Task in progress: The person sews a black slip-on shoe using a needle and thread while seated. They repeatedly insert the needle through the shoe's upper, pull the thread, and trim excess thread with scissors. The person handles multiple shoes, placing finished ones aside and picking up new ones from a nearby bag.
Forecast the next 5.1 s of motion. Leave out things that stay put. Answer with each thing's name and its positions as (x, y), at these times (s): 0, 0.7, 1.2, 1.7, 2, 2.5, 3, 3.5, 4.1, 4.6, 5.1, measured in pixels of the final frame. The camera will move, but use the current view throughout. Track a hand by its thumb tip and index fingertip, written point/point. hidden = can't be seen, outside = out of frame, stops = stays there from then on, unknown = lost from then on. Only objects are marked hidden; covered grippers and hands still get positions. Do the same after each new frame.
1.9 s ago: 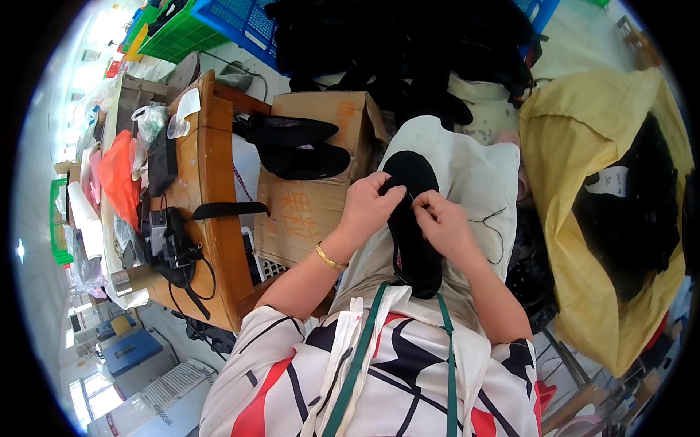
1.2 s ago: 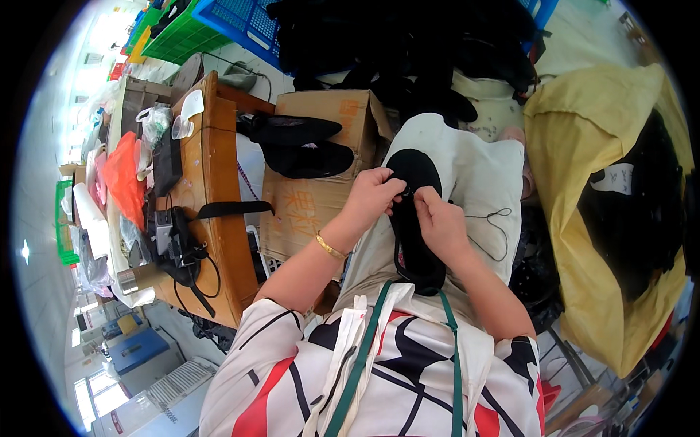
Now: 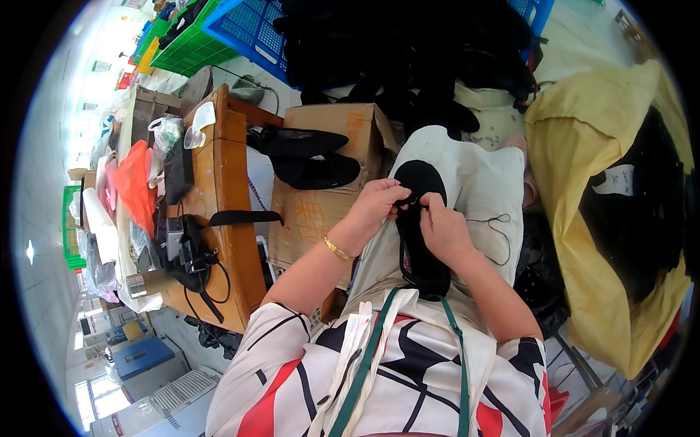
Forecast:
black slip-on shoe: (421, 231) (423, 231) (424, 233) (426, 230) (427, 230) (428, 231) (435, 231) (421, 272) (428, 269) (427, 272) (420, 270)
needle with black thread: (419, 202) (418, 192) (424, 184) (637, 291) (496, 192) (449, 156) (459, 188) (450, 248) (508, 289) (476, 265) (444, 237)
left hand: (409, 190)/(403, 195) (410, 194)/(409, 197) (412, 191)/(411, 198) (416, 192)/(410, 197) (407, 196)/(410, 184) (417, 208)/(414, 186) (426, 203)/(434, 186) (446, 236)/(457, 229) (455, 252)/(441, 251) (445, 240)/(437, 244) (442, 232)/(438, 237)
right hand: (424, 210)/(427, 202) (423, 197)/(426, 193) (432, 176)/(430, 185) (637, 270)/(636, 271) (504, 210)/(503, 198) (453, 151)/(453, 161) (476, 186)/(468, 200) (457, 250)/(452, 259) (514, 285)/(517, 284) (487, 273)/(486, 267) (448, 239)/(449, 236)

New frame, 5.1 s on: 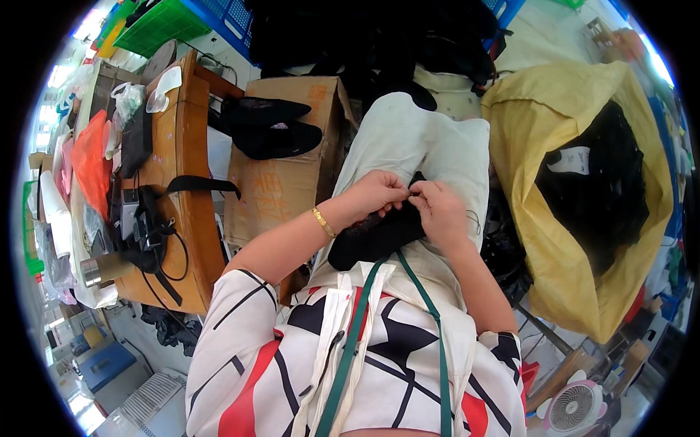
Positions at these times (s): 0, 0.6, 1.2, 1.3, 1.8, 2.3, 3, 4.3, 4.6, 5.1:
black slip-on shoe: (387, 232) (395, 228) (393, 227) (393, 226) (393, 227) (388, 232) (395, 230) (395, 217) (387, 211) (373, 211)
needle with black thread: (411, 194) (577, 277) (582, 296) (593, 322) (447, 218) (427, 198) (454, 196) (661, 273) (623, 210) (419, 182)
left hand: (407, 193)/(404, 198) (405, 192)/(400, 194) (414, 198)/(411, 186) (414, 198)/(408, 187) (415, 195)/(407, 194) (408, 203)/(405, 205) (413, 203)/(409, 204) (413, 197)/(411, 195) (406, 188)/(402, 184) (398, 180)/(395, 180)
right hand: (415, 197)/(416, 194) (583, 274)/(579, 279) (594, 301)/(588, 302) (599, 316)/(594, 316) (452, 226)/(457, 219) (435, 205)/(435, 203) (477, 187)/(472, 189) (673, 292)/(670, 293) (630, 229)/(631, 231) (413, 210)/(413, 206)

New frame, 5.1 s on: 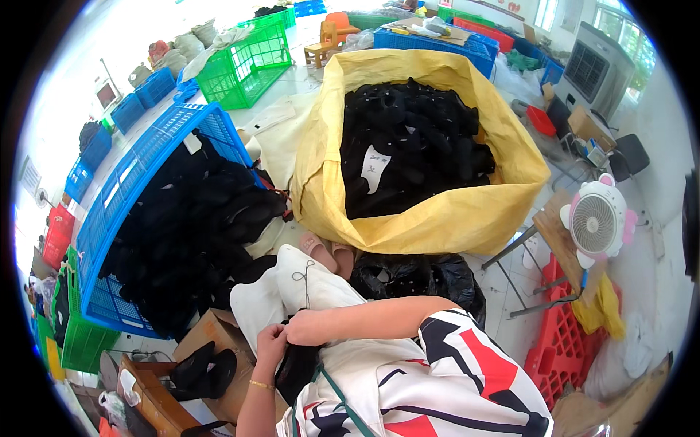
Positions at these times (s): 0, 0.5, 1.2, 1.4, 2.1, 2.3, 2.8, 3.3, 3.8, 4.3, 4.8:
black slip-on shoe: (297, 361) (297, 349) (310, 352) (311, 353) (314, 361) (313, 359) (312, 356) (311, 361) (305, 357) (303, 354) (298, 347)
needle with black thread: (287, 322) (302, 279) (302, 279) (302, 279) (302, 279) (302, 279) (302, 279) (302, 279) (302, 279) (313, 302) (473, 219)
small metal scissors: hidden hidden (360, 318) (335, 317) (310, 319) (310, 320) (320, 312) (310, 321) (324, 324) (340, 327) (340, 327)
left hand: (287, 330)/(287, 332) (288, 327)/(288, 330) (293, 322)/(295, 325) (294, 323)/(296, 326) (297, 326)/(299, 330) (298, 327)/(299, 330) (296, 326)/(298, 329) (295, 327)/(298, 330) (288, 332)/(288, 332) (293, 341)/(295, 347) (302, 341)/(295, 345)
right hand: (306, 337)/(305, 335) (310, 394)/(309, 376) (353, 331)/(344, 326) (325, 323)/(324, 327) (304, 327)/(311, 318) (305, 327)/(311, 318) (311, 322)/(316, 311) (304, 329)/(312, 318) (314, 334)/(313, 328) (320, 323)/(322, 322) (476, 206)/(480, 212)

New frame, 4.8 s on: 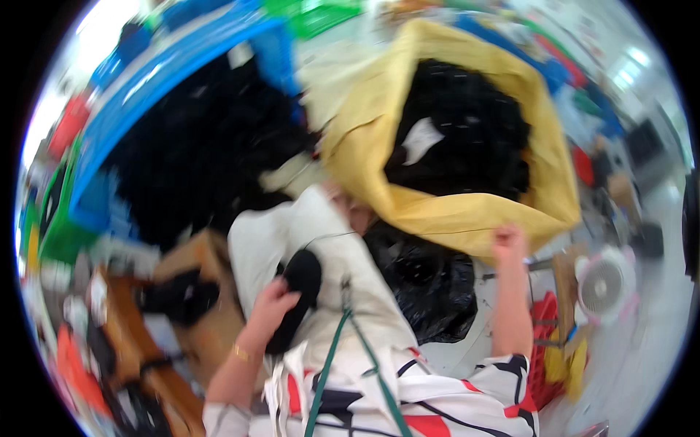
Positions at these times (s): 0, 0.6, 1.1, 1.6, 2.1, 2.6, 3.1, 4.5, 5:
black slip-on shoe: (293, 300) (286, 293) (279, 304) (288, 288) hidden hidden hidden hidden hidden
needle with black thread: (503, 232) (341, 274) (329, 281) (345, 275) (394, 225) (335, 267) (316, 273) (314, 295) (326, 279)
small black fabric bow: hidden hidden hidden hidden (302, 285) (302, 285) (291, 284) (302, 303) (297, 313)
left hand: (299, 296)/(290, 298) (300, 307)/(294, 308) (306, 316)/(302, 311) (305, 304)/(299, 298) (293, 271)/(297, 267) (293, 273)/(295, 271) (285, 276)/(283, 276) (304, 311)/(301, 302) (293, 317)/(293, 307)
right hand: (512, 221)/(513, 229) (340, 278)/(342, 278) (314, 287)/(318, 282) (337, 286)/(341, 290) (396, 206)/(391, 206) (337, 264)/(334, 267) (317, 277)/(316, 273) (311, 299)/(310, 294) (321, 292)/(315, 284)

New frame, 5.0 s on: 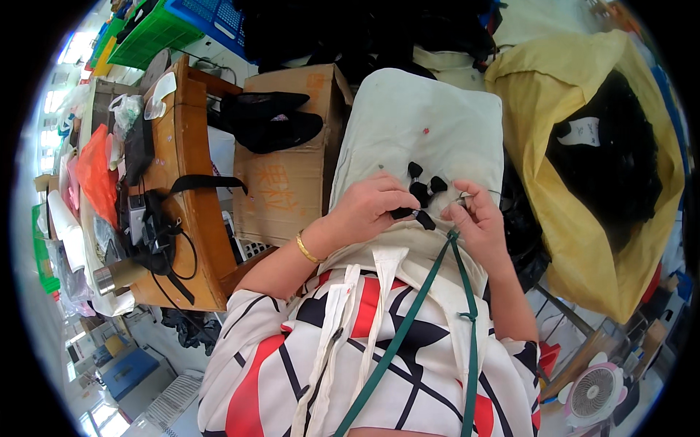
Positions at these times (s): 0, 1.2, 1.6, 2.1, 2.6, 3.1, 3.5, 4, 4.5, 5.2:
black slip-on shoe: (264, 105) (264, 105) (264, 105) (264, 105) (264, 105) (264, 105) (264, 105) (272, 101) (358, 176) (373, 174)
needle with black thread: (459, 197) (420, 243) (423, 242) (423, 222) (500, 208) (582, 234) (427, 178) (441, 187) (433, 176) (408, 178)
small black fabric bow: (415, 215) (413, 246) (417, 247) (411, 224) (393, 186) (387, 170) (406, 166) (406, 166) (406, 166) hidden
left hand: (403, 213)/(414, 206) (410, 251)/(418, 239) (413, 252)/(417, 243) (417, 236)/(420, 227) (393, 194)/(397, 183) (385, 175)/(387, 166) (373, 153)/(374, 148) (295, 98)/(281, 100) (369, 170)/(358, 179) (390, 165)/(389, 163)
right hand: (452, 209)/(450, 196) (430, 249)/(424, 245) (427, 242)/(423, 229) (429, 231)/(436, 232) (520, 203)/(518, 208) (589, 230)/(594, 228) (425, 182)/(426, 177) (439, 191)/(439, 190) (430, 179)/(426, 173) (413, 190)/(410, 187)

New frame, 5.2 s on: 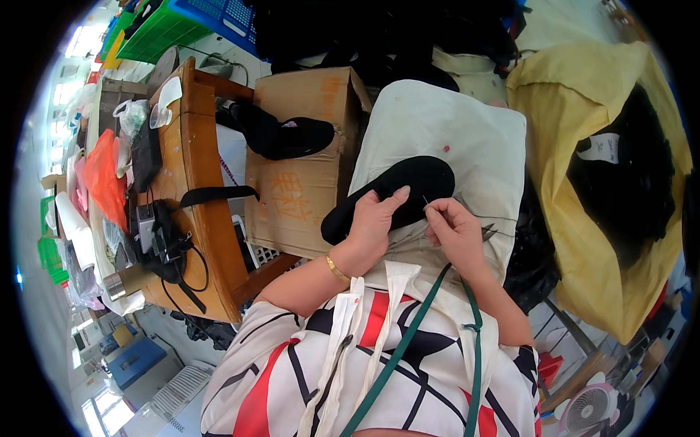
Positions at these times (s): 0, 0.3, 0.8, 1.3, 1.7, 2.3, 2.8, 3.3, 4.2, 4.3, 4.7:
black slip-on shoe: (389, 197) (391, 198) (391, 201) (391, 199) (390, 199) (387, 204) (427, 148) (449, 193) stops
needle with black thread: (425, 201) (417, 201) (417, 205) (416, 206) (417, 202) (426, 196) (609, 219) (609, 278) (446, 218) stops
small black fabric bow: hidden hidden hidden hidden hidden hidden hidden (441, 200) (441, 216) stops
left hand: (408, 188)/(407, 184) (407, 192)/(406, 188) (410, 198)/(409, 196) (406, 194)/(406, 191) (408, 193)/(408, 193) (421, 214)/(422, 215) (432, 193)/(426, 179) (451, 207)/(430, 199) (433, 206)/(439, 210) stops
right hand: (430, 214)/(428, 210) (425, 214)/(419, 211) (422, 213)/(420, 215) (421, 213)/(421, 211) (419, 208)/(422, 203) (430, 188)/(432, 185) (619, 219)/(621, 228) (622, 276)/(618, 277) (454, 229)/(450, 221) stops

